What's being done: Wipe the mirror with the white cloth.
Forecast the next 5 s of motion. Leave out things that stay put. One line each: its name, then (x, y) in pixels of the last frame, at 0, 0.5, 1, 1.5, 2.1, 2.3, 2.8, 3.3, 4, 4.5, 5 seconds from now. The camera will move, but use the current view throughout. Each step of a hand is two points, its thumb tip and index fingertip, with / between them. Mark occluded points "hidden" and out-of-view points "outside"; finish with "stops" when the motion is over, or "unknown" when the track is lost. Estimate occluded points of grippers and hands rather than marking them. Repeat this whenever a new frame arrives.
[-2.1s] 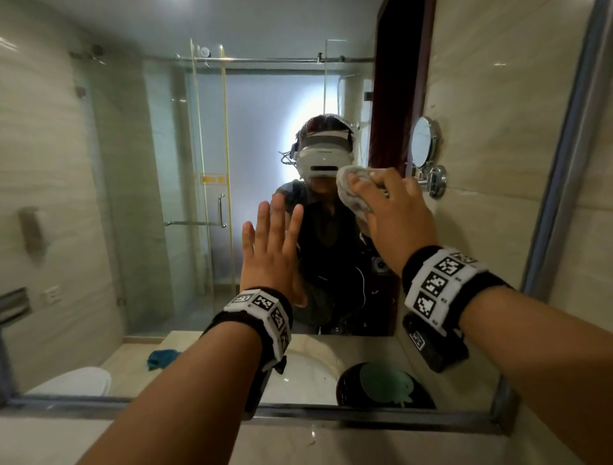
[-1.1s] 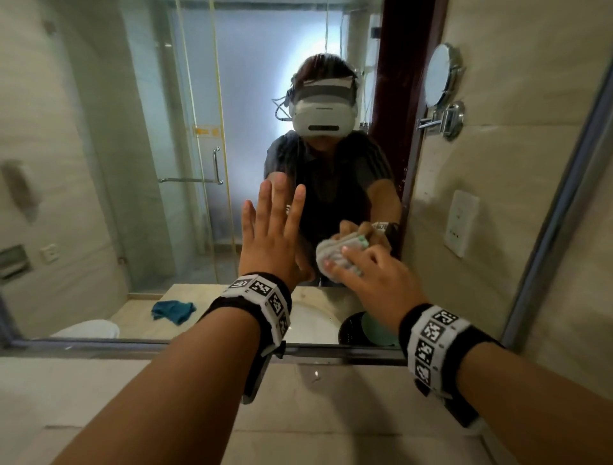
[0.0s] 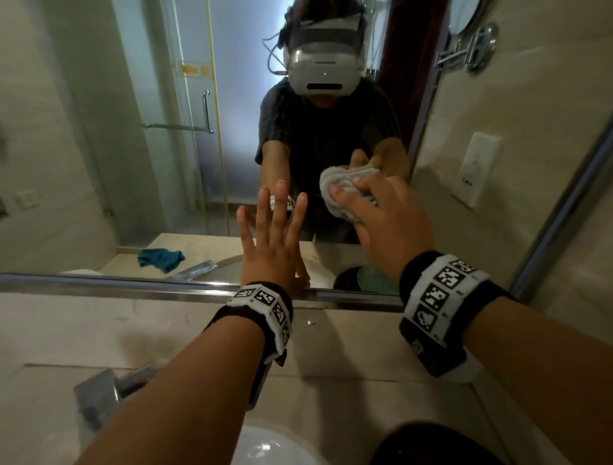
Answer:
white cloth with green edge: (345, 189) (334, 282) (396, 204) outside outside outside outside outside outside outside outside
left hand: (317, 275)/(292, 195) (318, 277)/(295, 199) (334, 184)/(341, 57) outside outside outside outside outside outside outside outside
right hand: (347, 216)/(338, 191) (354, 308)/(329, 286) (419, 234)/(394, 212) outside outside outside outside outside outside outside outside

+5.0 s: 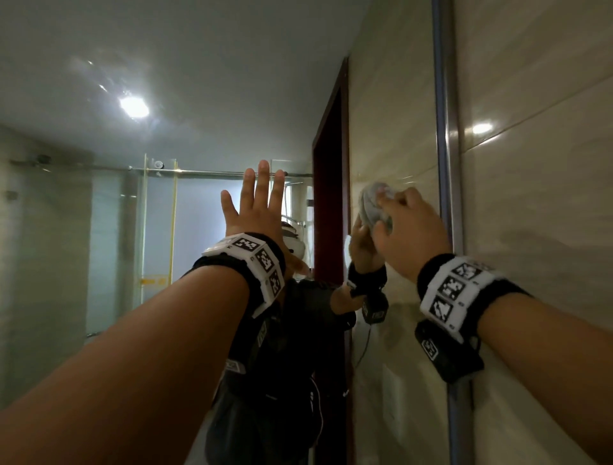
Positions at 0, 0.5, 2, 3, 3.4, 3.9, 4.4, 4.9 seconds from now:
white cloth with green edge: (374, 204) (382, 234) (352, 328) (353, 313) (385, 291) (361, 379) (359, 377) (368, 386)
left hand: (310, 265)/(275, 169) (323, 312)/(297, 212) (320, 366)/(295, 262) (321, 364)/(297, 261) (324, 407)/(314, 313) (333, 437)/(316, 329) (337, 441)/(317, 330) (337, 443)/(316, 329)
right hand: (376, 222)/(375, 187) (395, 235)/(385, 216) (346, 340)/(344, 324) (370, 356)/(343, 317) (398, 305)/(385, 272) (385, 413)/(353, 374) (383, 431)/(351, 383) (364, 442)/(353, 391)

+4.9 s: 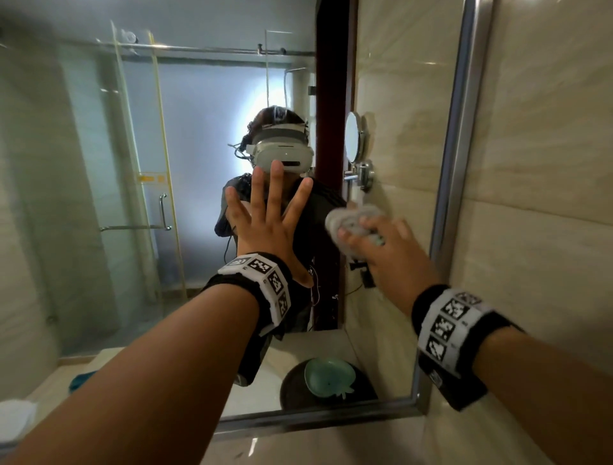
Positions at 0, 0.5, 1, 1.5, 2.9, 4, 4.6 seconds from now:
white cloth with green edge: (351, 228) (365, 189) (346, 252) (315, 293) (324, 347) (335, 397) (362, 285)
left hand: (319, 280)/(300, 175) (320, 280)/(300, 174) (307, 281)/(296, 183) (289, 315)/(270, 236) (298, 362)/(282, 293) (281, 398)/(285, 333) (329, 261)/(323, 171)
right hand: (341, 271)/(337, 237) (383, 202)/(362, 179) (343, 271)/(332, 246) (326, 320)/(303, 301) (331, 371)/(307, 355) (360, 434)/(331, 413) (379, 303)/(358, 280)

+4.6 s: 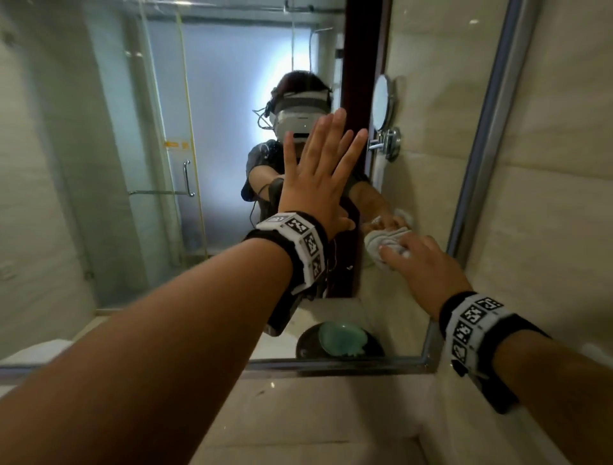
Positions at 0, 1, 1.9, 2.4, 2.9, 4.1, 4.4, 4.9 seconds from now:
white cloth with green edge: (386, 244) (423, 14) (425, 157) (405, 218) (395, 262) (391, 354) (383, 382) outside
left hand: (356, 220)/(357, 127) (360, 144)/(345, 8) (360, 166)/(346, 46) (347, 259)/(345, 173) (333, 289)/(338, 223) (314, 341)/(335, 296) (343, 411)/(345, 337) outside
right hand: (401, 262)/(382, 241) (445, 11)/outside (445, 167)/(425, 144) (411, 249)/(392, 219) (409, 280)/(389, 257) (411, 380)/(390, 360) (393, 389)/(382, 363) outside

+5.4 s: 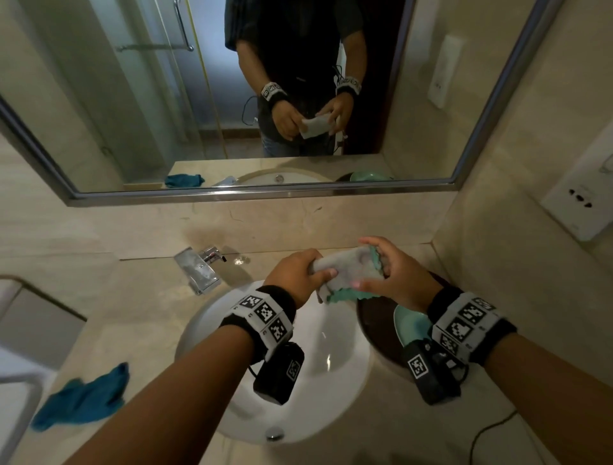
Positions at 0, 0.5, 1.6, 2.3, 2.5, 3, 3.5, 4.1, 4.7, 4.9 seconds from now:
white cloth with green edge: (349, 272) (337, 281) (376, 278) (400, 282) stops
blue cloth: (84, 399) (84, 399) (84, 399) (84, 399) (84, 399) (84, 399) (84, 399) (97, 398) (148, 336) (211, 316)
left hand: (334, 268)/(323, 268) (311, 276)/(310, 278) (355, 271)/(349, 261) (381, 292)/(383, 274) (382, 286)/(378, 269) (263, 305)/(257, 286) (58, 413)/(64, 387) (64, 418)/(76, 400) (131, 339)/(136, 311) (197, 316)/(201, 294)
right hand: (355, 282)/(356, 242) (346, 283)/(340, 259) (385, 274)/(393, 252) (418, 290)/(411, 275) (422, 289)/(416, 273) (333, 282)/(329, 270) (164, 362)/(166, 349) (114, 408)/(117, 392) (168, 314)/(143, 310) (208, 293)/(189, 294)

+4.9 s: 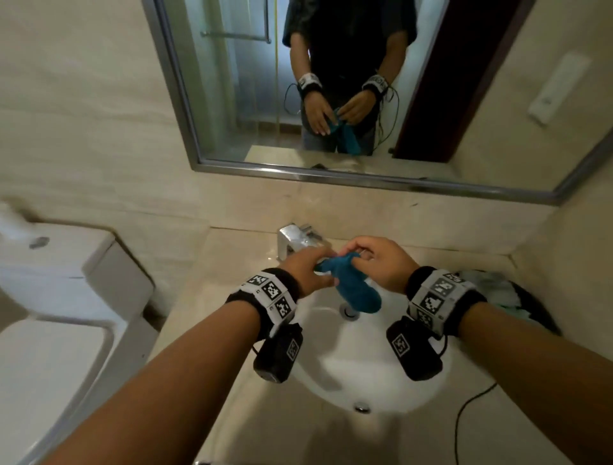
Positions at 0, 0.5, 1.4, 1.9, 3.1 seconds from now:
blue cloth: (352, 282) (423, 279) (410, 287) (410, 287) (454, 324)
left hand: (338, 280)/(337, 262) (387, 260)/(382, 262) (384, 270)/(383, 250) (386, 264)/(386, 266) (437, 322)/(439, 300)
right hand: (355, 260)/(341, 258) (440, 259)/(445, 262) (427, 247)/(424, 248) (432, 278)/(431, 282) (481, 325)/(468, 311)

